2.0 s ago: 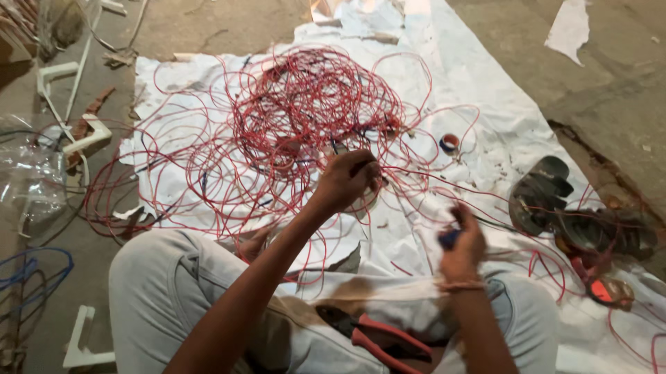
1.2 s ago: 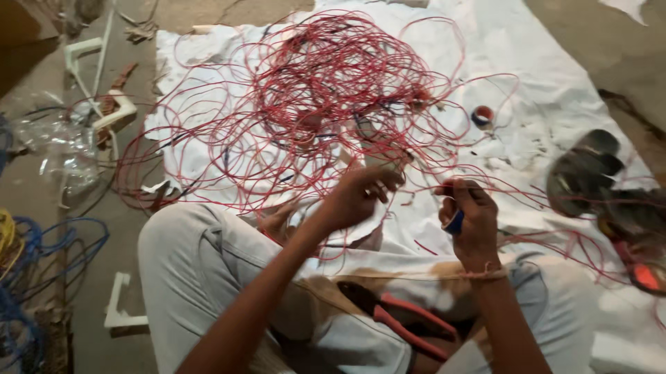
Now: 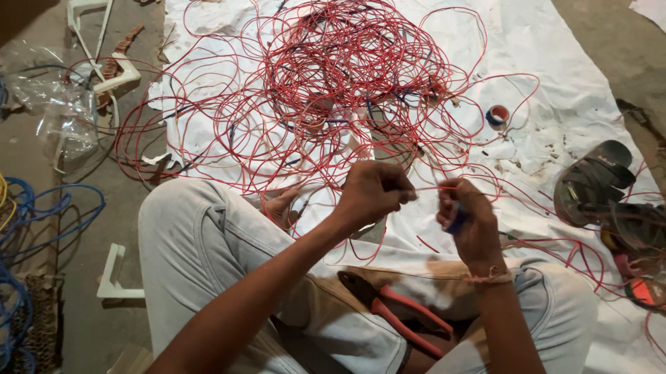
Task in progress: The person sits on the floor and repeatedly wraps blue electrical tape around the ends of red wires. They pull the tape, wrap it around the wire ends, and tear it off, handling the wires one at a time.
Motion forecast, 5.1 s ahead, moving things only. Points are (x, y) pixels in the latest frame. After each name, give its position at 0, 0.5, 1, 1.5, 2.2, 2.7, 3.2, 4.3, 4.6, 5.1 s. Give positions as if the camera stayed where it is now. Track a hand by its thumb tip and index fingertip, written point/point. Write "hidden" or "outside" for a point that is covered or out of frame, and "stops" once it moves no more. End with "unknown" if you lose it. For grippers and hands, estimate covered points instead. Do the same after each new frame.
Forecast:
blue electrical tape roll: (454, 218) (414, 217) (413, 213) (407, 195) (420, 175) (414, 180) (420, 191) (411, 187) (423, 194) (425, 203)
red wire strand: (428, 188) (420, 185) (422, 181) (413, 177) (413, 176) (415, 177) (406, 171) (411, 174) (404, 177) (418, 186)
left hand: (413, 194)/(413, 192) (409, 197)/(416, 168) (410, 201)/(418, 170) (401, 193)/(410, 168) (404, 174)/(406, 172) (405, 173)/(406, 168) (398, 163)/(396, 161) (408, 171)/(396, 172) (401, 176)/(389, 172) (408, 188)/(413, 180)
right hand: (462, 185)/(445, 184) (399, 232)/(426, 196) (398, 225)/(421, 198) (407, 210)/(413, 207) (423, 193)/(418, 189) (413, 199)/(409, 192) (439, 204)/(428, 190) (404, 193)/(416, 197) (440, 205)/(430, 192) (405, 210)/(414, 204)

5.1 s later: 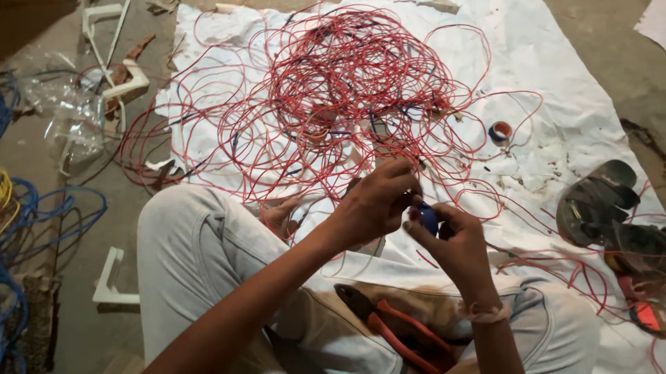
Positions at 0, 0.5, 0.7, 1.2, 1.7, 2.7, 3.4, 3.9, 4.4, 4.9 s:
blue electrical tape roll: (425, 218) (419, 215) (422, 187) (429, 206) (426, 188) (434, 195) (423, 208) (424, 218) (432, 217) (459, 228)
red wire strand: (417, 202) (404, 195) (417, 196) (416, 196) (420, 207) (422, 210) (411, 196) (409, 198) (423, 205) (428, 215)
left hand: (407, 203)/(413, 196) (391, 194)/(391, 186) (394, 205)/(402, 199) (412, 196)/(405, 192) (397, 209)/(397, 204) (400, 211)/(407, 206) (403, 195)/(400, 187) (393, 194)/(392, 192) (405, 205)/(412, 196) (425, 247)/(430, 221)
right hand: (404, 225)/(414, 218) (418, 222)/(417, 216) (407, 233)/(428, 189) (425, 210)/(456, 205) (409, 237)/(433, 189) (425, 225)/(438, 186) (428, 204)/(452, 202) (435, 217)/(431, 232) (428, 231)/(435, 221) (452, 227)/(442, 213)

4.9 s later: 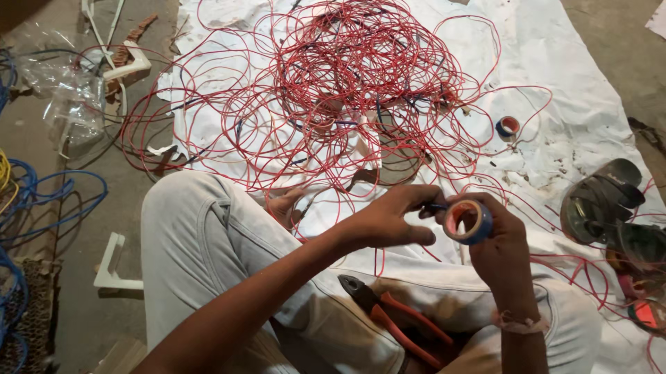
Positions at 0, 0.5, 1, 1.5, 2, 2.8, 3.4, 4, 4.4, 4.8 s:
blue electrical tape roll: (467, 221) (448, 223) (415, 176) (413, 211) (423, 186) (414, 219) (413, 188) (416, 203) (442, 209) (438, 221)
red wire strand: (437, 207) (456, 209) (422, 203) (432, 200) (437, 207) (428, 202) (415, 213) (419, 211) (429, 210) (435, 212)
left hand: (432, 239)/(439, 213) (443, 246)/(456, 201) (427, 171)/(399, 189) (418, 188)/(427, 190) (445, 208)/(428, 207) (423, 178)/(423, 195) (419, 183)/(401, 205) (418, 193)/(417, 184) (443, 241)/(422, 238) (437, 247)/(446, 193)
right hand: (461, 220)/(451, 205) (450, 216)/(446, 214) (427, 209)/(429, 204) (442, 209)/(440, 197) (434, 203)/(441, 211) (441, 211)/(435, 198) (422, 221)/(419, 214) (425, 215)/(429, 211) (455, 225)/(449, 215) (432, 229)/(429, 226)

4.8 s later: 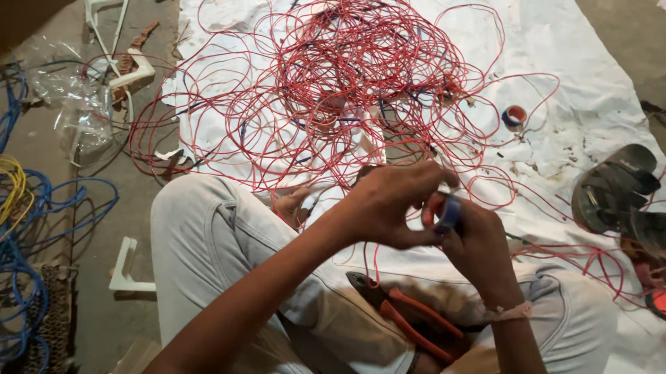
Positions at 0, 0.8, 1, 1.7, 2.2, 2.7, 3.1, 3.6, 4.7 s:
blue electrical tape roll: (442, 214) (410, 221) (426, 210) (428, 183) (414, 225) (435, 197) (410, 199) (436, 189) (420, 189)
red wire strand: (440, 206) (421, 199) (422, 200) (427, 202) (421, 205) (436, 208) (416, 211) (422, 195) (444, 184)
left hand: (442, 241)/(449, 186) (421, 186)/(412, 192) (427, 174)/(420, 190) (442, 193)/(424, 207) (409, 200)/(400, 200) (438, 224)/(433, 188) (422, 190)/(404, 206) (415, 158)/(411, 206) (413, 172)/(417, 185)
right hand: (437, 222)/(434, 219) (442, 221)/(425, 197) (446, 219)/(437, 196) (436, 217)/(428, 210) (438, 217)/(427, 203) (446, 218)/(452, 214) (433, 220)/(421, 209) (448, 213)/(449, 209) (450, 200)/(467, 188)

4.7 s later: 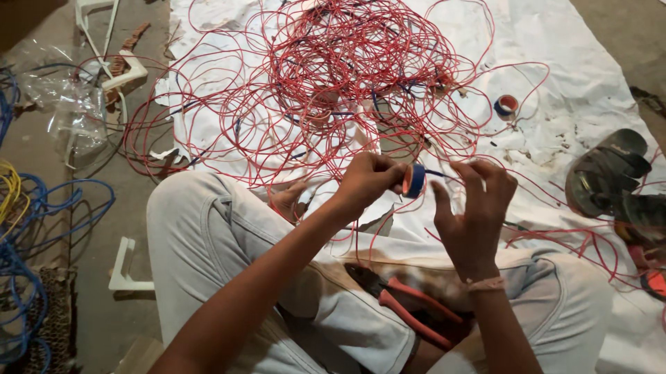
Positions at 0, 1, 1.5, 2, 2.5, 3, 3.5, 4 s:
blue electrical tape roll: (413, 180) (430, 196) (432, 186) (446, 169) (429, 164) (416, 196) (422, 203) (424, 194)
red wire strand: (436, 173) (421, 181) (426, 173) (453, 181) (441, 178) (424, 177) (418, 188) (429, 177)
left hand: (406, 164)/(411, 177) (406, 181)/(406, 173) (414, 175)/(414, 170) (414, 184)/(434, 173) (425, 170)/(411, 176) (414, 168)/(406, 168) (413, 187)/(402, 180) (415, 176)/(414, 173)
right hand: (442, 188)/(457, 174) (414, 204)/(439, 199) (434, 188)/(445, 185) (462, 209)/(462, 185) (459, 190)/(474, 180) (437, 188)/(422, 204) (405, 210)/(421, 205) (423, 188)/(439, 186)

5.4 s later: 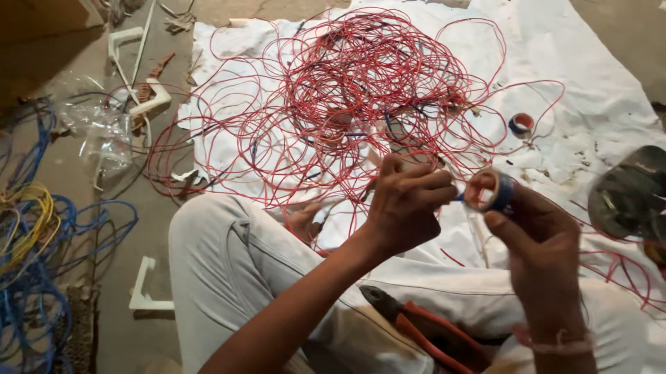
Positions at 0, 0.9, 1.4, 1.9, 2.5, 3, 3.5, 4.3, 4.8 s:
blue electrical tape roll: (488, 191) (461, 208) (445, 205) (461, 209) (449, 213) (451, 229) (463, 230) (484, 230) (524, 233)
red wire strand: (458, 197) (440, 197) (439, 192) (438, 192) (445, 194) (443, 210) (428, 217) (417, 184) (449, 188)
left hand: (438, 202)/(445, 203) (425, 203)/(426, 199) (429, 191)/(425, 189) (422, 191)/(423, 187) (440, 190)/(438, 188) (436, 208)/(439, 212) (410, 198)/(403, 202) (351, 145)/(341, 152) (304, 108)/(288, 91)
right hand: (476, 217)/(478, 194) (457, 217)/(457, 208) (447, 211)/(470, 194) (471, 216)/(460, 209) (473, 208)/(490, 222) (457, 211)/(447, 213) (421, 227)/(413, 237) (502, 195)/(480, 186) (553, 200)/(539, 207)

